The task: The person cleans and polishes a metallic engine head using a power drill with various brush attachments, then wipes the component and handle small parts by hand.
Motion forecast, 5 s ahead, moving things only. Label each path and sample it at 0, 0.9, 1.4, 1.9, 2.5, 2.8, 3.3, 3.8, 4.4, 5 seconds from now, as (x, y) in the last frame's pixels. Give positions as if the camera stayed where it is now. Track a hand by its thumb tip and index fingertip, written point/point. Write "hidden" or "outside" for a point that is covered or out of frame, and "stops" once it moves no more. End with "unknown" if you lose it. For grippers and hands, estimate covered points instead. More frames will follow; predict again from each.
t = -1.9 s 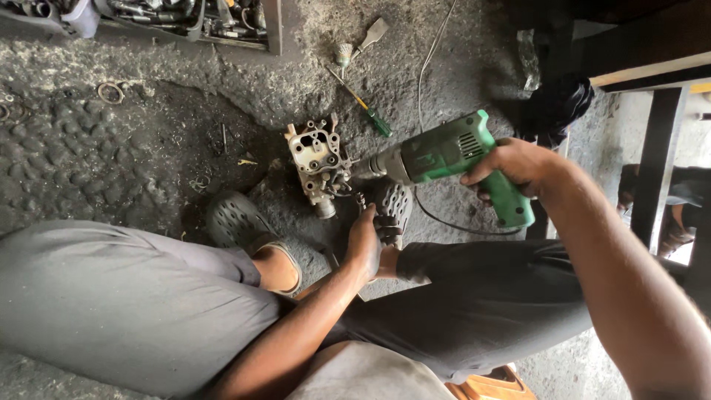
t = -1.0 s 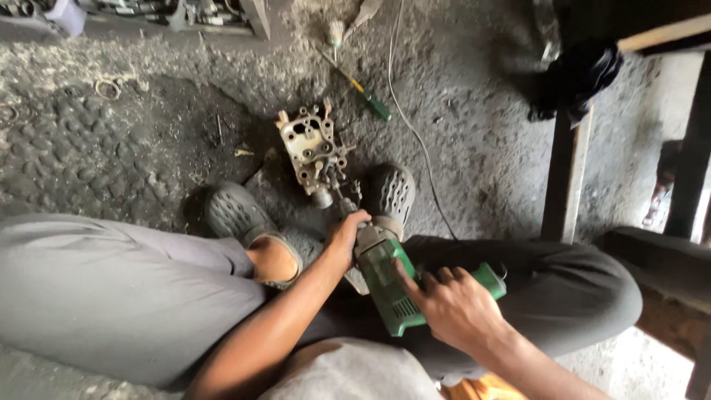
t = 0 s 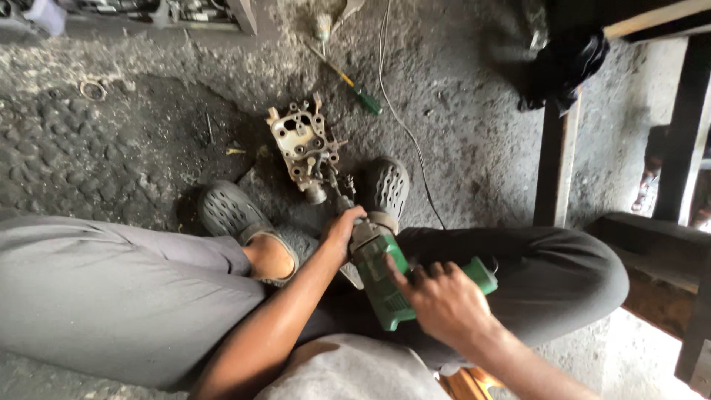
green power drill: (382, 273) (358, 284) (390, 261) (389, 249) (393, 258) (393, 260) (423, 273) (409, 213) (419, 208) (412, 196)
left hand: (361, 211)/(364, 218) (352, 214)/(352, 221) (362, 200)/(364, 209) (357, 191)/(358, 197) (357, 196)/(354, 198) (359, 196)/(352, 196) (384, 211)/(396, 215) (364, 166)/(381, 172) (374, 166)/(380, 170) (362, 165)/(378, 165)
right hand: (422, 291)/(388, 253) (395, 317)/(372, 269) (440, 288)/(396, 234) (431, 259)/(388, 232) (436, 273)/(393, 239) (434, 273)/(386, 241) (506, 313)/(453, 246) (447, 249)/(424, 179) (461, 248)/(436, 178) (488, 216)/(427, 162)

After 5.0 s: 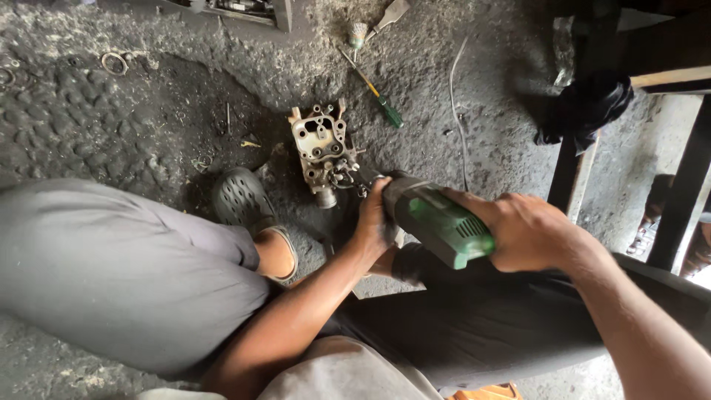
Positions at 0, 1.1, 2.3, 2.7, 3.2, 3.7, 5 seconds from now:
green power drill: (433, 219) (443, 234) (442, 246) (464, 234) (461, 238) stops
left hand: (385, 180)/(401, 181) (393, 193)/(409, 196) (346, 182)/(334, 182) (337, 170)/(327, 168) (344, 168)/(335, 167) (346, 171)/(337, 156) (341, 172)/(332, 165)
right hand: (510, 251)/(453, 188) (505, 265)/(454, 203) (514, 275)/(459, 220) (523, 271)/(475, 210) (515, 271)/(467, 210) (515, 275)/(468, 215) (516, 276)/(470, 216)

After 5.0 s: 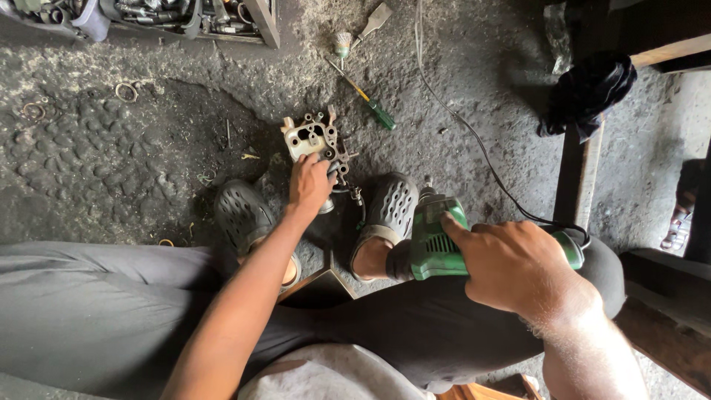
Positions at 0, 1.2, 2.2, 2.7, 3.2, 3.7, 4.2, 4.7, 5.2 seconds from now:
green power drill: (439, 238) (430, 242) (409, 226) (398, 226) (400, 225) (401, 255) (398, 262) (418, 257) (418, 254)
left hand: (335, 176)/(326, 170) (345, 220)/(327, 216) (380, 178)/(385, 183) (373, 174)/(378, 180) (372, 175)/(378, 179) (399, 191)/(404, 201) (395, 199)/(390, 201) (361, 124)/(349, 112) (336, 119)/(334, 120)
right hand: (490, 271)/(447, 213) (480, 273)/(439, 217) (465, 239)/(410, 198) (444, 246)/(399, 204) (450, 244)/(398, 194) (444, 298)/(412, 234) (432, 288)/(410, 250) (456, 288)/(436, 236) (454, 284)/(438, 233)

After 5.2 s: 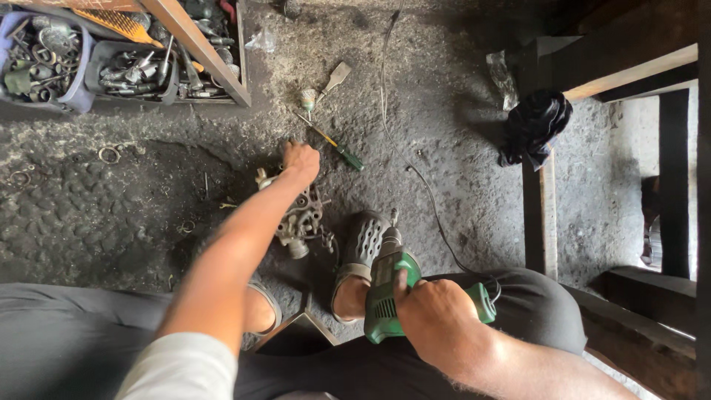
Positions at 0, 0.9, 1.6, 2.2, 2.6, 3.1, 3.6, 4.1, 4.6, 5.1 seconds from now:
green power drill: (390, 292) (387, 294) (391, 293) (367, 305) (341, 248) (348, 215) (355, 186) (356, 176) (347, 206) (332, 225)
metal engine head: (293, 207) (280, 238) (296, 203) (284, 188) stops
left hand: (311, 161)/(309, 162) (303, 225)/(303, 207) (312, 174)/(329, 177) (324, 237)/(335, 251) (302, 197)/(331, 204) (300, 173)/(324, 172) (319, 155)/(338, 155) (312, 152)/(328, 150) (311, 168)/(340, 168) (305, 180)/(334, 181)
right hand: (426, 321)/(408, 270) (424, 320)/(402, 268) (428, 322)/(406, 270) (424, 325)/(384, 281) (390, 284)/(342, 222) (382, 256)/(368, 192) (367, 230)/(360, 189) (385, 214)/(371, 173) (362, 250)/(347, 184) (350, 269)/(344, 198)

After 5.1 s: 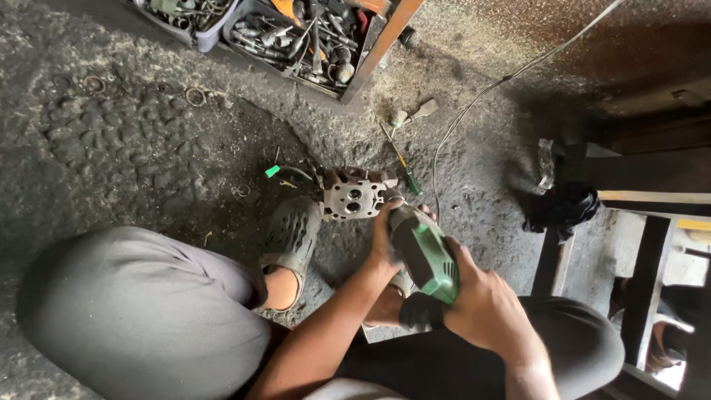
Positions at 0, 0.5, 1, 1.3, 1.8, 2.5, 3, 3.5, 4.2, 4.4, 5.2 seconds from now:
green power drill: (420, 251) (442, 236) (431, 249) (396, 238) (392, 225) (371, 214) (354, 260) (358, 269) (416, 297) (388, 282) (375, 290)
left hand: (396, 199)/(423, 209) (409, 188)/(416, 195) (397, 194)/(405, 201) (372, 189)/(388, 198) (359, 178)/(376, 183) (335, 181)/(359, 186) (323, 212)/(352, 218) (327, 219)/(359, 220) (368, 221)/(366, 218) (355, 218)/(350, 212) (349, 213)/(342, 216)
right hand: (444, 300)/(452, 232) (452, 292)/(452, 241) (436, 302)/(444, 239) (414, 289)/(423, 231) (413, 277)/(408, 221) (403, 262)/(391, 205) (358, 310)/(375, 240) (393, 319)/(380, 243) (462, 325)/(422, 286) (428, 301)/(393, 289) (403, 307)/(374, 282)

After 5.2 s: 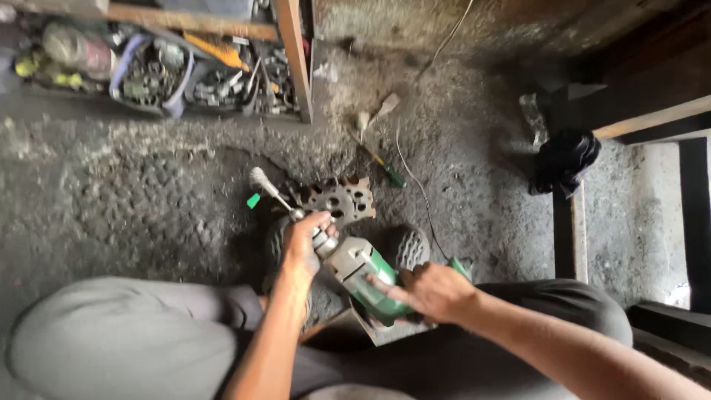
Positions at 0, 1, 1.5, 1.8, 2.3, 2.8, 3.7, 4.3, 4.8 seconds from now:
green power drill: (370, 278) (396, 291) (470, 302) (438, 272) (444, 268) (431, 265) (448, 270) (430, 261) (438, 255)
left hand: (328, 212)/(322, 216) (353, 228)/(349, 238) (428, 233)/(439, 240) (403, 219)/(415, 227) (404, 224)/(416, 227) (397, 221)/(410, 226) (408, 225)/(422, 229) (395, 220)/(409, 224) (401, 212)/(421, 217)
right hand: (404, 289)/(368, 270) (440, 331)/(391, 294) (534, 352)/(501, 267) (499, 311)/(466, 243) (500, 300)/(461, 234) (481, 294)/(450, 237) (508, 299)/(460, 236) (477, 287)/(443, 228) (494, 282)/(453, 222)

